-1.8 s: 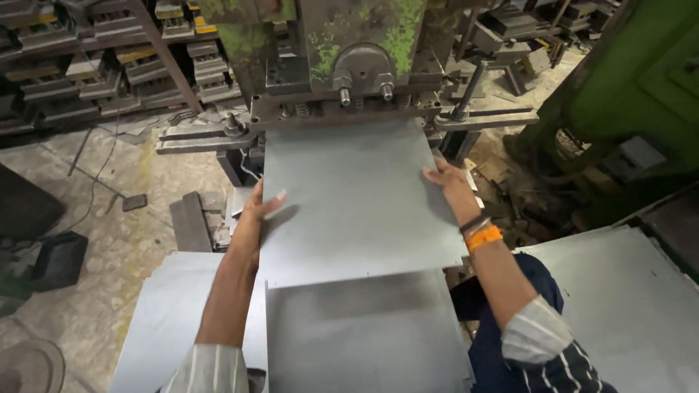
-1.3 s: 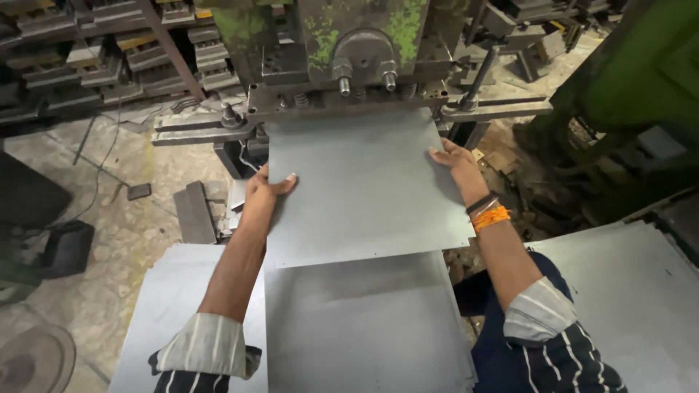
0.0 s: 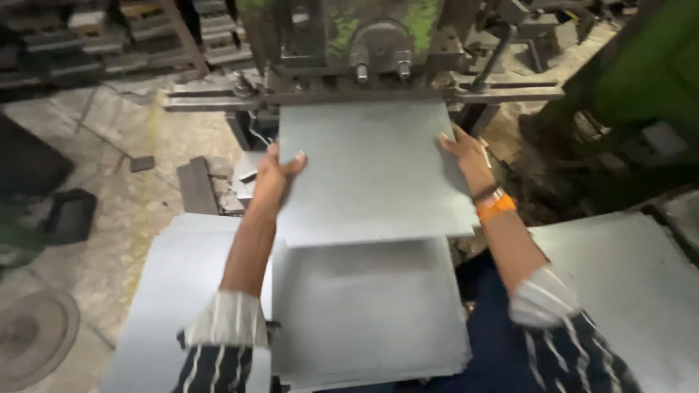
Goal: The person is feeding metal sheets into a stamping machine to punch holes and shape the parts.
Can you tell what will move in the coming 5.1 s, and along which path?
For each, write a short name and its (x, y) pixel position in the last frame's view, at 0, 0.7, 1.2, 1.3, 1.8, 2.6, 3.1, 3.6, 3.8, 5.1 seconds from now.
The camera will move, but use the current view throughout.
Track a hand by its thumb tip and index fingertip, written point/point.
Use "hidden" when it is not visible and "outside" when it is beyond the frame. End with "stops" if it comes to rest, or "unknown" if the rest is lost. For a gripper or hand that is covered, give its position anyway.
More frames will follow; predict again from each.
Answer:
grey metal sheet: (371, 166) (359, 272) (359, 272) (359, 272) (359, 272) (359, 272) (359, 272) (359, 272) hidden hidden
grey metal sheet: (186, 300) (186, 300) (157, 314) (158, 300) (314, 247) (382, 150) (379, 156) (372, 160) (371, 205) (406, 257)
stack of punched metal sheets: (369, 306) (369, 306) (369, 306) (369, 306) (369, 306) (369, 306) (369, 306) (369, 306) (369, 306) (406, 260)
left hand: (305, 154)/(292, 142) (223, 246)/(201, 231) (67, 296)/(63, 316) (58, 282)/(59, 299) (221, 239)/(222, 231) (316, 143)/(304, 128) (313, 145)/(301, 130) (312, 152)/(299, 141) (306, 217)/(292, 205) (326, 249)/(308, 256)
right hand: (446, 136)/(450, 127) (395, 219)/(398, 199) (310, 261)/(305, 245) (295, 266)/(292, 253) (399, 247)/(413, 208) (449, 137)/(451, 120) (447, 139)/(447, 122) (448, 146)/(449, 132) (444, 206)/(447, 184) (451, 241)/(447, 235)

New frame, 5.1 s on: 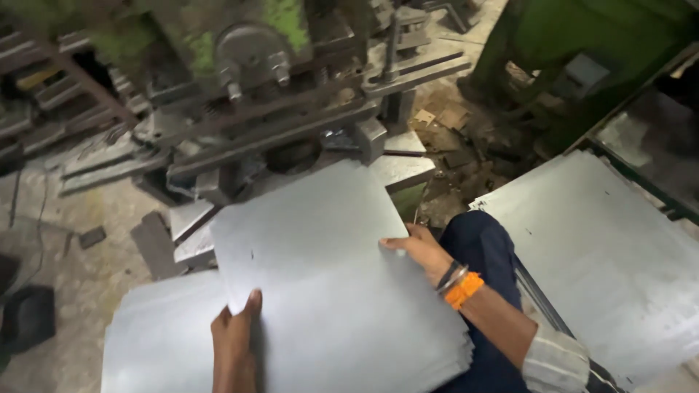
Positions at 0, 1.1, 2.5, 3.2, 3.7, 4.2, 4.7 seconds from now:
stack of punched metal sheets: (336, 286) (607, 269) (554, 254) stops
grey metal sheet: (162, 338) (162, 338) (162, 338) outside (203, 356) (303, 220) (297, 181)
left hand: (259, 294)/(248, 304) (516, 233)/(495, 236) (235, 297)/(235, 283) outside outside (226, 275)/(211, 245) (223, 200)/(217, 199)
right hand: (388, 244)/(386, 236) (636, 242)/(671, 230) (262, 292)/(258, 280) outside/(204, 371) (273, 346)/(271, 327) (377, 180)/(372, 168) (358, 137)/(357, 127)

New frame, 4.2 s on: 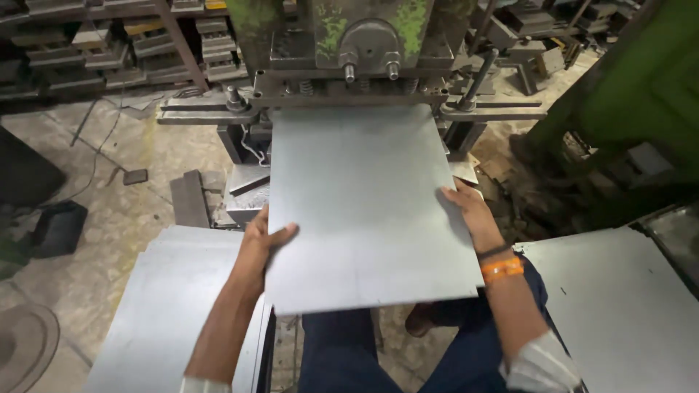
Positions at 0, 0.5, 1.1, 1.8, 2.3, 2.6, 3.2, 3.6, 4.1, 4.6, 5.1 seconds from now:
grey metal sheet: (366, 205) (374, 166) (364, 166) (361, 168) (345, 274) (341, 270) (308, 274) stops
grey metal sheet: (175, 311) (175, 311) (175, 311) (175, 311) (175, 311) (175, 311) (175, 311) (170, 345) (126, 309) (333, 221) (372, 187)
left hand: (296, 229)/(283, 201) (305, 165)/(297, 164) (298, 163)/(293, 165) (299, 161)/(291, 155) (281, 297)/(275, 278) (281, 283)/(278, 272) (224, 278)/(218, 272) (106, 312)/(92, 344) (3, 310)/(8, 320) (246, 242)/(255, 229) (298, 209)/(296, 197)
right hand: (445, 189)/(442, 177) (438, 145)/(438, 137) (430, 146)/(429, 137) (435, 138)/(437, 128) (416, 269)/(414, 253) (416, 265)/(412, 255) (380, 266)/(392, 240) (197, 320)/(186, 296) (230, 297)/(236, 269) (425, 221)/(427, 209) (448, 185)/(450, 174)

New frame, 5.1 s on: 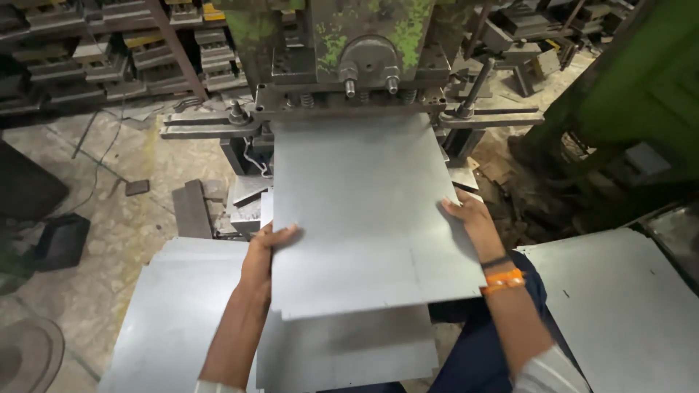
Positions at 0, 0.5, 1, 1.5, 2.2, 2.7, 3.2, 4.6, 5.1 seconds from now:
grey metal sheet: (366, 210) (360, 193) (354, 192) (351, 198) (336, 296) (319, 291) stops
grey metal sheet: (180, 314) (180, 314) (180, 314) (180, 314) (180, 314) (180, 314) (66, 368) (362, 192) (362, 202)
left hand: (292, 232)/(290, 219) (298, 197)/(291, 202) (288, 197)/(283, 193) (280, 198)/(275, 193) (271, 322)/(266, 302) (169, 309)/(127, 305) (8, 334)/(3, 364) (284, 180)/(275, 171) (285, 180)/(278, 173)
right hand: (442, 202)/(444, 190) (424, 172)/(426, 166) (417, 172)/(420, 164) (415, 172)/(417, 161) (412, 286)/(416, 259) (251, 308)/(241, 292) (233, 318)/(228, 312) (427, 169)/(427, 155) (427, 170)/(427, 158)

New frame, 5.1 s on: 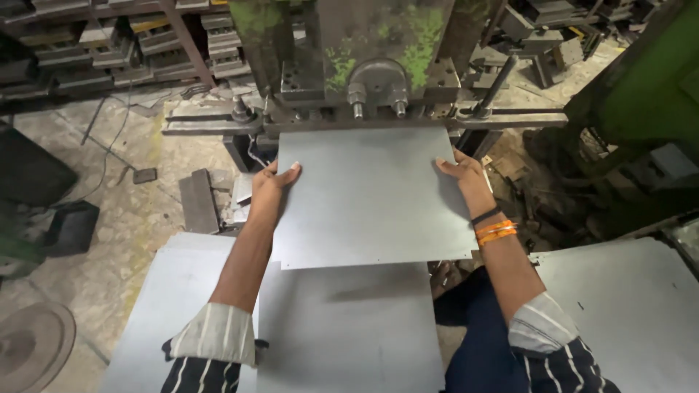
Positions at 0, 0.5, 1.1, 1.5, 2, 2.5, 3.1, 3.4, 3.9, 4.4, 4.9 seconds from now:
grey metal sheet: (371, 192) (357, 255) (347, 323) stops
grey metal sheet: (180, 314) (180, 314) (180, 314) (178, 357) (180, 294) (372, 225) (373, 195) (373, 196) (365, 185) stops
left hand: (295, 168)/(288, 161) (289, 260)/(270, 240) (236, 262)/(218, 249) (104, 339)/(87, 373) (58, 287)/(64, 310) (296, 240)/(285, 213) (311, 196)/(301, 181) (300, 195)/(298, 190) (302, 193)/(293, 179) (307, 187)/(296, 180) (303, 184)/(293, 181)
right hand: (439, 161)/(440, 149) (429, 248)/(432, 225) (340, 264)/(333, 237) (263, 333)/(247, 315) (284, 313)/(273, 295) (442, 199)/(444, 188) (441, 160)/(442, 153) (442, 162)/(444, 161) (427, 149)/(429, 142) (433, 147)/(435, 142) (431, 148)/(435, 145)

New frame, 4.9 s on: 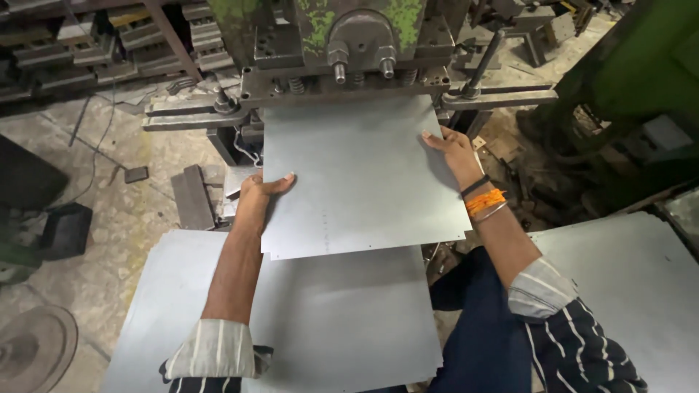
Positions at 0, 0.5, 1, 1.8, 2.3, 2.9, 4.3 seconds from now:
grey metal sheet: (360, 172) (355, 179) (359, 184) (337, 289) (345, 280) (332, 274) (332, 274)
grey metal sheet: (180, 311) (180, 311) (180, 311) (180, 311) (180, 311) (180, 311) (367, 223)
left hand: (294, 178)/(284, 177) (288, 181)/(280, 178) (294, 182)/(283, 173) (249, 273)/(232, 269) (280, 251)/(275, 250) (198, 270)/(177, 268) (290, 242)/(284, 217)
right hand: (424, 135)/(428, 132) (419, 136)/(424, 137) (421, 139)/(424, 127) (402, 245)/(421, 223) (409, 234)/(418, 233) (249, 309)/(234, 296) (441, 204)/(443, 211)

